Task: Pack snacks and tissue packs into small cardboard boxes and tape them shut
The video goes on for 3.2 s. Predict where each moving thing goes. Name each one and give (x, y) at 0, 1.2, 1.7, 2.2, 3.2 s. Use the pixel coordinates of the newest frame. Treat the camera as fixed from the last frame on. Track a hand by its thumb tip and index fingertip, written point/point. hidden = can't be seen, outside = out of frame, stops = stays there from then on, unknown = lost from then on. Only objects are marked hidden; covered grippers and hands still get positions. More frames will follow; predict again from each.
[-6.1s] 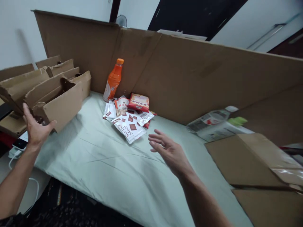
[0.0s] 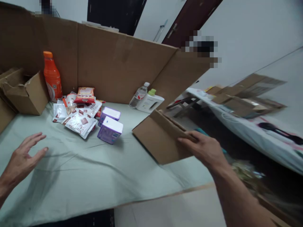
small cardboard box with clear tape: (160, 137) (99, 211) (96, 177) (77, 166) (82, 146)
large clear snack bag with red and green print: hidden (95, 187) (123, 158) (140, 141) (133, 142)
right hand: (176, 136)/(179, 138) (117, 187)/(109, 195) unknown

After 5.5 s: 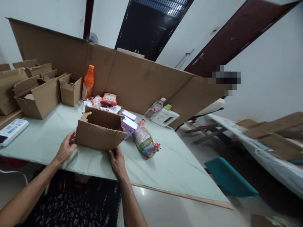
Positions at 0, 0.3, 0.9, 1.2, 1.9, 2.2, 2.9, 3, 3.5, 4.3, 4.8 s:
small cardboard box with clear tape: (99, 130) (100, 131) (100, 129) (99, 128) (101, 126) (102, 128) (99, 134) (100, 134) (103, 130) (106, 130) (103, 134)
purple tissue pack: (129, 127) (129, 127) (129, 127) (129, 127) (129, 126) (128, 124) (102, 120) (97, 123) stops
purple tissue pack: (128, 115) (128, 115) (128, 115) (128, 115) (128, 115) (128, 115) (128, 115) (128, 115) (128, 115) (148, 101) (114, 124)
left hand: (78, 140)/(77, 131) (75, 117)/(74, 114) (95, 117)/(85, 100) (87, 117)/(88, 101) (86, 116)/(83, 119) (83, 127)/(82, 116) (84, 129)/(86, 119) (83, 130)/(86, 121) (87, 127)/(90, 131) (92, 127)/(86, 133) (91, 127)/(85, 132)

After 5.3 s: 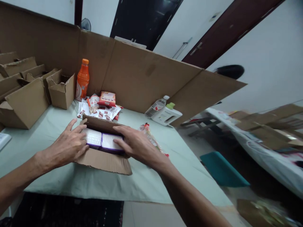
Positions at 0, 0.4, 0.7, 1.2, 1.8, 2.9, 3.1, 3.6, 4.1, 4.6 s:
small cardboard box with rounded flaps: (62, 90) (62, 90) (62, 90) (62, 90) (62, 90) (62, 90) (62, 90) (62, 90) (62, 94) (73, 149)
small cardboard box with clear tape: (103, 148) (101, 148) (100, 143) (99, 144) (119, 174) (186, 128) (182, 132) stops
large clear snack bag with red and green print: (151, 137) (151, 137) (151, 137) (151, 137) (151, 137) (151, 137) (151, 137) (142, 150) (139, 153) (142, 160)
left hand: (87, 143)/(85, 144) (82, 164)/(87, 134) (80, 151)/(89, 131) (84, 137)/(89, 132) (98, 167)/(109, 155) (105, 158)/(109, 150) (106, 160)/(109, 152) (81, 131)/(81, 120) (67, 89)/(64, 92) (47, 156)/(50, 158)
right hand: (116, 141)/(111, 131) (125, 150)/(119, 149) (131, 135)/(125, 129) (115, 163)/(111, 136) (144, 208)/(133, 174) (198, 128)/(202, 128) (181, 156)/(183, 146) (150, 157)/(149, 161) (146, 160)/(144, 160) (156, 168)/(154, 156)

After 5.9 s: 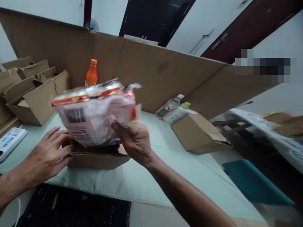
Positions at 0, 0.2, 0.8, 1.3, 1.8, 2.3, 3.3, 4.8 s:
small cardboard box with rounded flaps: (97, 156) (98, 157) (101, 151) (104, 149) (104, 149) (102, 149) (128, 159) (217, 161)
large clear snack bag with red and green print: (97, 117) (97, 133) (89, 148) (102, 146) (102, 146) hidden hidden hidden
left hand: (69, 151)/(72, 152) (69, 151)/(68, 156) (70, 153)/(71, 158) (78, 154)/(82, 140) (83, 150)/(87, 133) (82, 147)/(91, 137) (102, 155)/(116, 146) (37, 99)/(30, 87)
right hand: (116, 123)/(114, 133) (115, 132)/(107, 139) (101, 151)/(95, 148) (120, 134)/(110, 130) (132, 151)/(118, 150) (121, 151)/(115, 135) (141, 186)/(134, 157) (111, 164)/(108, 152)

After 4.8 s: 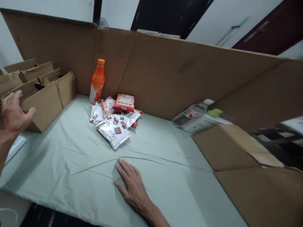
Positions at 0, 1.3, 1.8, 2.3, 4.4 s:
open cardboard box with torn edges: (39, 106) hidden hidden (107, 177) (114, 185)
red snack packet: (125, 103) (124, 102) (157, 142) (170, 189) (109, 189)
white Super Meal pouch: (114, 131) (114, 131) (114, 131) (114, 131) (134, 115)
right hand: (117, 182)/(114, 166) (128, 103)/(131, 100) (166, 146)/(164, 147) (170, 177)/(173, 182) (142, 120)/(147, 125)

